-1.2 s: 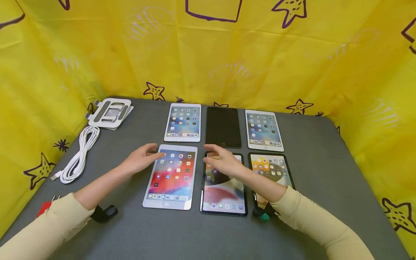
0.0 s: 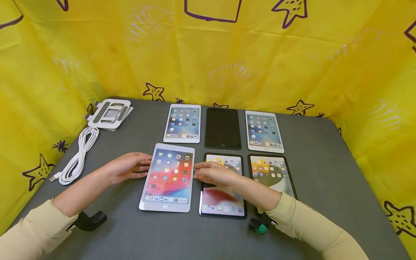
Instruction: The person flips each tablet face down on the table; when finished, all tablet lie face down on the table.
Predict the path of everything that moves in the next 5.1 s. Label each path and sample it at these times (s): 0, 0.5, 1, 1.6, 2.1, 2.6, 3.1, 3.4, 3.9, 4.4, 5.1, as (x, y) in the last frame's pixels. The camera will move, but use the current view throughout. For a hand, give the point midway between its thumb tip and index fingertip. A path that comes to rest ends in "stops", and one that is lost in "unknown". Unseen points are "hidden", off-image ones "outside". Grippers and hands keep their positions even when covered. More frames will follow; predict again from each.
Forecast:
large white-front gold tablet: (170, 176) (166, 172) (171, 170) (174, 171) (177, 171) (183, 170) (190, 170) (190, 170) (186, 170) (174, 175) (173, 176)
left hand: (149, 159) (149, 150) (162, 150) (169, 151) (171, 153) (183, 197) (189, 204) (193, 204) (193, 205) (189, 208) (187, 209)
right hand: (192, 172) (185, 172) (181, 171) (176, 132) (176, 133) (184, 134) (190, 134) (192, 134) (192, 137) (193, 147) (193, 150)

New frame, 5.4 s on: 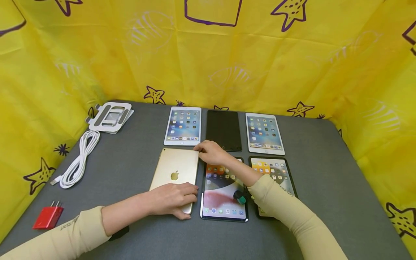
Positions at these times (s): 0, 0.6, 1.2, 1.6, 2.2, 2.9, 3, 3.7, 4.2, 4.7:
black-bezel silver tablet: (224, 188) (224, 188) (224, 188) (224, 188) (224, 188) (224, 187) (225, 187) (221, 183) (217, 181) (217, 180)
left hand: (190, 212) (192, 209) (192, 203) (200, 189) (200, 173) (199, 172) (199, 172) (200, 165) (209, 162) (212, 164)
right hand: (194, 153) (194, 152) (193, 151) (206, 149) (243, 165) (245, 173) (245, 174) (234, 177) (218, 177) (216, 152)

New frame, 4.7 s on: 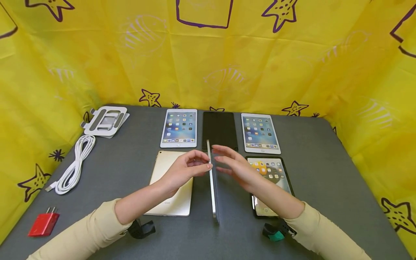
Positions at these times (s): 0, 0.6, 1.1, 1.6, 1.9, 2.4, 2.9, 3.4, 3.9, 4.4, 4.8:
black-bezel silver tablet: (213, 181) (217, 181) (221, 180) (223, 180) (225, 181) (225, 182) (221, 185) stops
left hand: (208, 165) (211, 170) (225, 195) (233, 210) (237, 211) (239, 214) (235, 215) (229, 214) (227, 213) (237, 201) (249, 187)
right hand: (212, 153) (208, 145) (213, 145) (218, 144) (222, 145) (232, 148) (235, 158) (236, 160) (238, 162) (256, 160) (276, 164)

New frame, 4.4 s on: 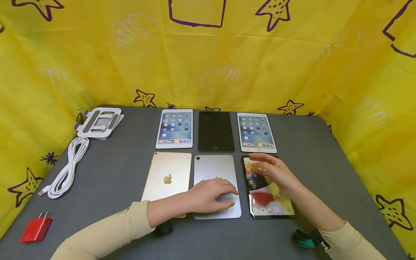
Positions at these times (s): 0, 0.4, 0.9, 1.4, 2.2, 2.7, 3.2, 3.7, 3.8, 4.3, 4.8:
black-bezel gray tablet: (267, 186) (267, 186) (268, 186) (268, 183) (258, 178) (263, 179) (265, 179) (269, 179) (270, 179) (276, 179) (272, 184)
left hand: (234, 201) (245, 187) (244, 172) (246, 168) (257, 166) (261, 169) (272, 190) (285, 209) (287, 211) (286, 210) (271, 212)
right hand: (252, 160) (272, 163) (283, 169) (282, 171) (254, 156) (249, 140) (252, 140) (257, 140) (259, 139) (270, 141) (279, 153)

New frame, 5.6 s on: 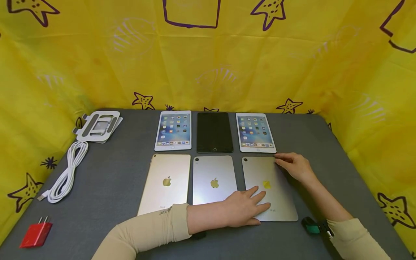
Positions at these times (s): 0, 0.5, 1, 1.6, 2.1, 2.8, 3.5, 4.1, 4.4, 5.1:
small white-front gold tablet: (174, 130) (174, 130) (174, 130) (174, 130) (173, 130) (168, 124) (176, 122) (177, 122) (179, 122) (185, 122)
left hand: (264, 217) (255, 199) (179, 126) (150, 130) (147, 131) (152, 120) (170, 114) (173, 114) (174, 116) (180, 130)
right hand: (275, 158) (253, 151) (206, 138) (184, 138) (182, 140) (176, 142) (177, 119) (174, 113) (176, 112) (186, 113)

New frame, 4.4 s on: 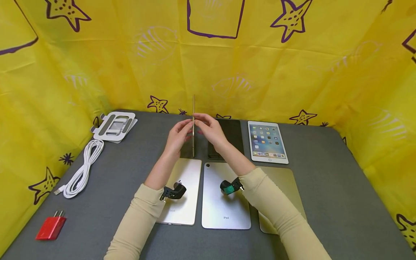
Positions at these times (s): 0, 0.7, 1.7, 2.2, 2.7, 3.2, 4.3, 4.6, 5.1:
small white-front gold tablet: (194, 127) (199, 127) (194, 132) (187, 134) stops
left hand: (189, 121) (193, 135) (180, 135) (171, 134) (171, 135) (185, 129) (210, 140) (209, 139) (205, 136)
right hand: (191, 117) (201, 119) (205, 132) (200, 139) (198, 140) (212, 136) (242, 145) stops

